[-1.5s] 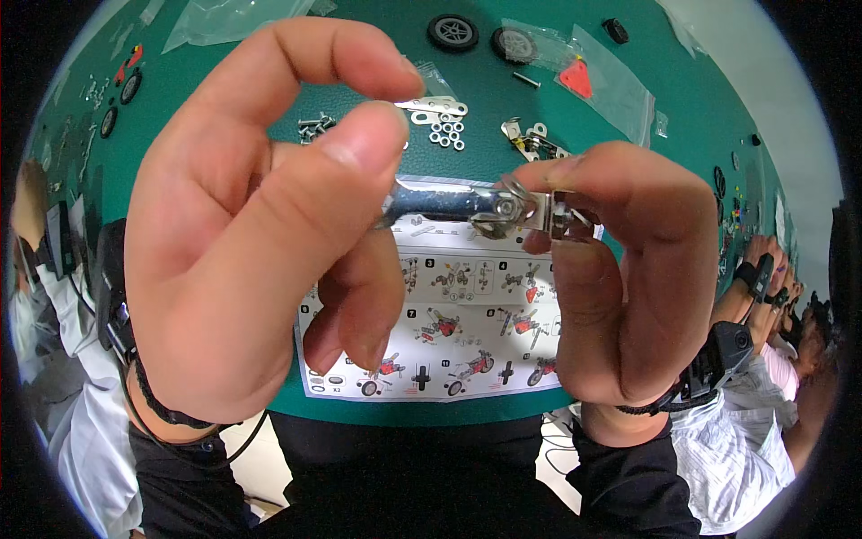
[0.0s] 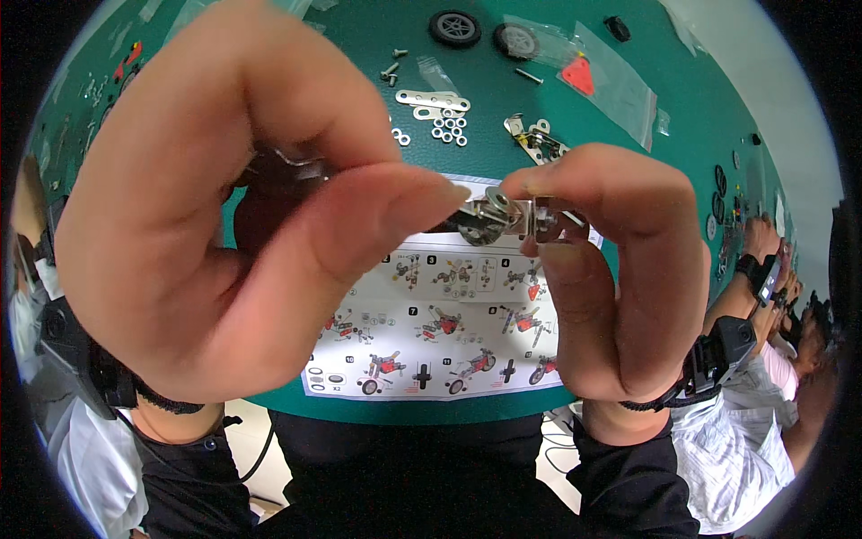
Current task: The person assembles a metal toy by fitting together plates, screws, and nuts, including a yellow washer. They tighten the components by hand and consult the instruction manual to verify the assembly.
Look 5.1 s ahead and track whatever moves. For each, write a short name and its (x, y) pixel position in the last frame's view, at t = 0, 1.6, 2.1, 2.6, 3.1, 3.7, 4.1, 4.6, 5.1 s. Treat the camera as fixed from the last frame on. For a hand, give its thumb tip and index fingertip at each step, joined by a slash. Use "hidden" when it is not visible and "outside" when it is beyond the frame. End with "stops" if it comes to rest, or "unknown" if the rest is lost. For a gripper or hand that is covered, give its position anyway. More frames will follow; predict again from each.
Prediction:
metal bracket assembly with yellow washer: (523, 217) (526, 231) (510, 218) (453, 242) (453, 242) (467, 239) (477, 236) (477, 254) (456, 254)
small silver wrench: (317, 170) (473, 238) (406, 218) hidden hidden hidden hidden hidden hidden
left hand: (348, 198)/(315, 153) (367, 224)/(358, 180) (370, 187)/(370, 173) (378, 254)/(404, 226) (372, 256)/(410, 221) (372, 254)/(415, 219) (385, 262)/(413, 215) (377, 267)/(403, 241) (359, 275)/(372, 234)
right hand: (556, 233)/(557, 183) (562, 243)/(561, 197) (569, 247)/(570, 179) (504, 252)/(503, 205) (496, 266)/(506, 202) (497, 270)/(510, 199) (518, 258)/(519, 197) (509, 274)/(512, 206) (507, 267)/(520, 186)

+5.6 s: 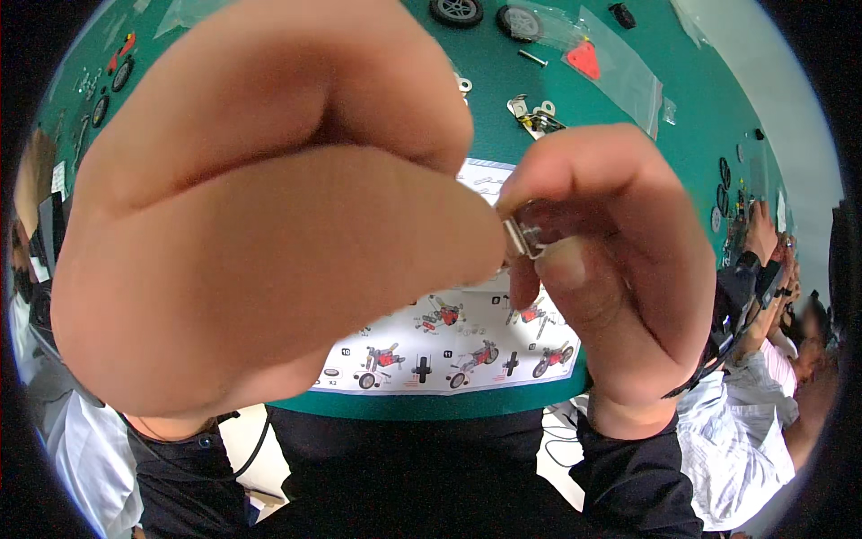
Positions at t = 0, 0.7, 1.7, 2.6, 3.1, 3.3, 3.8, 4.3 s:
metal bracket assembly with yellow washer: (525, 236) (516, 191) (497, 159) (501, 191) (515, 203) (517, 185) (505, 169) (506, 151)
left hand: (412, 281)/(431, 243) (429, 232)/(441, 183) (470, 195)/(495, 171) (431, 211)/(459, 180) (438, 221)/(462, 190) (457, 200)/(480, 166) (440, 173)/(448, 155) (417, 160)/(427, 135)
right hand: (565, 244)/(549, 175) (548, 226)/(533, 164) (541, 198)/(542, 153) (530, 218)/(518, 160) (545, 218)/(519, 180) (557, 195)/(526, 163) (554, 186)/(523, 136) (553, 203)/(538, 154)

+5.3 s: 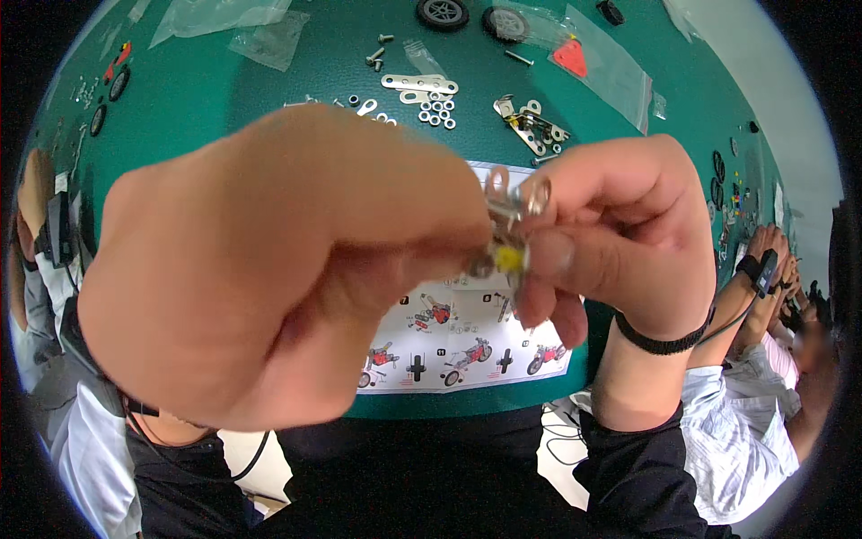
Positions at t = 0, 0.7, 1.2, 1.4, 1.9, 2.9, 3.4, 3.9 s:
metal bracket assembly with yellow washer: (510, 229) (486, 152) (508, 117) (510, 114) (501, 128) (542, 193) (530, 232) (550, 226)
small silver wrench: hidden hidden (402, 168) (394, 169) (408, 151) (399, 122) (381, 75) (414, 127)
printed instruction sheet: (439, 296) (439, 296) (439, 296) (439, 296) (438, 271) (420, 261) stops
left hand: (424, 248)/(414, 230) (387, 163)/(431, 132) (361, 151)/(384, 109) (369, 183)/(379, 150) (350, 146)/(356, 118) (310, 140)/(335, 130) (311, 35)/(384, 149) (337, 26)/(353, 160)
right hand: (538, 260)/(512, 230) (523, 185)/(510, 166) (547, 162)/(530, 136) (557, 157)/(538, 131) (544, 170)/(529, 143) (578, 191)/(563, 163) (543, 209)/(556, 182) (554, 202)/(565, 171)

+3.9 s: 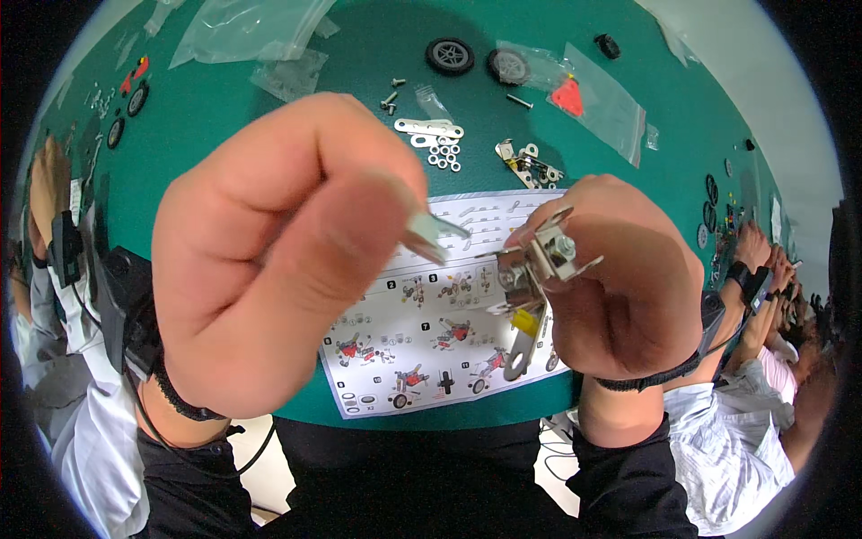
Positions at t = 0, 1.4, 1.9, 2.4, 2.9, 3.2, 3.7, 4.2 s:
metal bracket assembly with yellow washer: (535, 275) (507, 318) (506, 338) (516, 338) (521, 351) (515, 363) (516, 366) (505, 390)
small silver wrench: (424, 230) (428, 324) (434, 345) (447, 343) (402, 377) (442, 365) (435, 364) (436, 389)
left hand: (365, 153)/(374, 233) (413, 344)/(389, 305) (424, 347)/(403, 329) (416, 342)/(389, 353) (382, 377)/(363, 338) (445, 374)/(388, 355) (440, 386)/(387, 357) (431, 401)/(377, 369)
right hand: (541, 252)/(549, 231) (496, 291)/(525, 273) (495, 300)/(534, 296) (518, 305)/(534, 282) (502, 324)/(522, 292) (496, 360)/(521, 306) (490, 343)/(545, 316) (514, 349)/(518, 338)

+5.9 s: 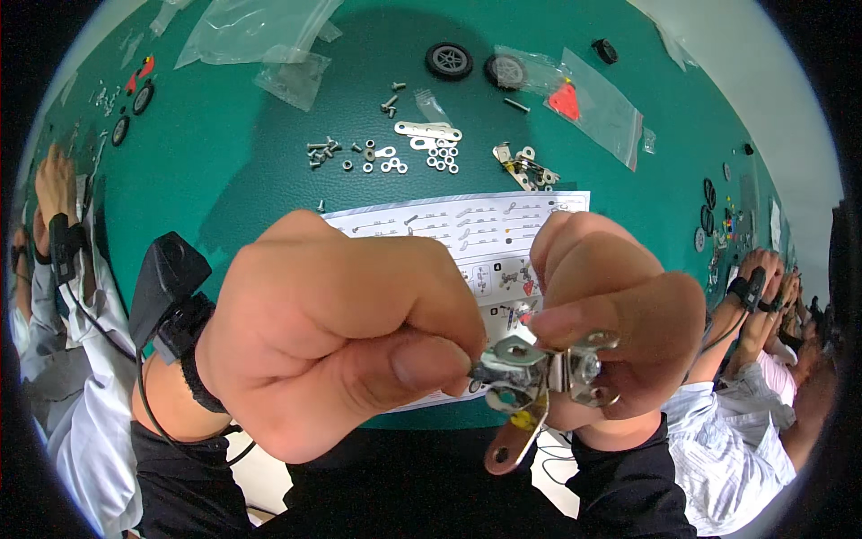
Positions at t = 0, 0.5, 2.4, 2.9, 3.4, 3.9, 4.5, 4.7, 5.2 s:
metal bracket assembly with yellow washer: (543, 383) (573, 372) (542, 383) (552, 383) (559, 385) (561, 382) (554, 393) stops
small silver wrench: (481, 373) (473, 364) (485, 375) (494, 373) (493, 372) (495, 369) (491, 381) stops
left hand: (487, 388)/(405, 361) (463, 338)/(390, 360) (491, 393)/(408, 368) (500, 416)/(407, 367) (506, 408)/(420, 366) (499, 399)/(419, 363) (503, 410)/(424, 374) (504, 401)/(431, 378) (491, 392)/(429, 372)
right hand: (481, 426)/(541, 333) (506, 427)/(571, 309) (519, 347)/(549, 332) (503, 383)/(552, 326) (503, 393)/(571, 322) (504, 398)/(570, 320) (503, 402)/(564, 326) (517, 404)/(562, 333) (530, 384)/(555, 347)

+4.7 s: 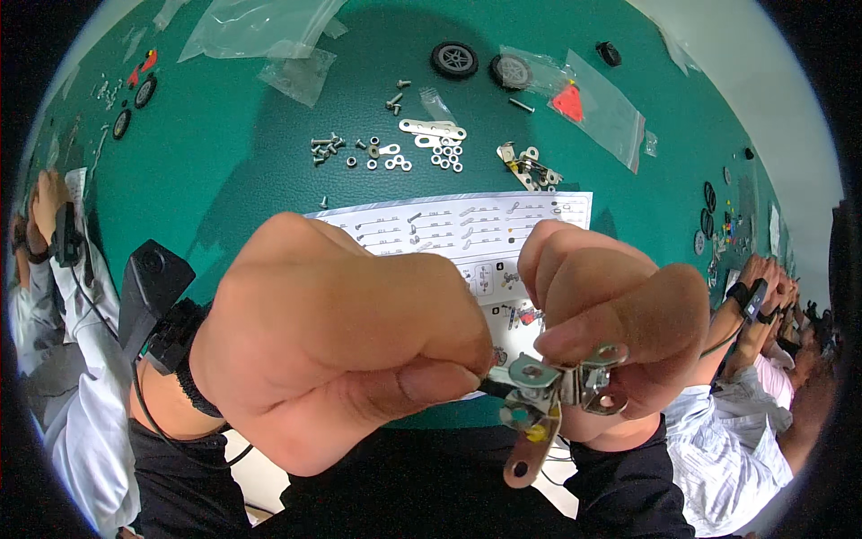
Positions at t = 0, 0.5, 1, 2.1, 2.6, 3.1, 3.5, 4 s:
metal bracket assembly with yellow washer: (558, 395) (551, 392) (548, 394) (536, 390) (525, 339) (489, 273) (472, 241) (493, 208)
small silver wrench: (492, 388) (490, 386) (492, 382) (488, 382) (489, 328) (430, 231) (445, 213) (455, 161)
left hand: (500, 403)/(426, 377) (487, 393)/(424, 372) (507, 393)/(416, 377) (527, 404)/(413, 384) (491, 339)/(408, 345) (455, 315)/(430, 242) (451, 288)/(431, 230) (480, 240)/(443, 211)
right hand: (514, 406)/(562, 335) (528, 386)/(554, 349) (493, 390)/(563, 337) (515, 379)/(546, 343) (528, 338)/(552, 288) (531, 284)/(515, 260) (512, 262)/(516, 235) (528, 222)/(533, 198)

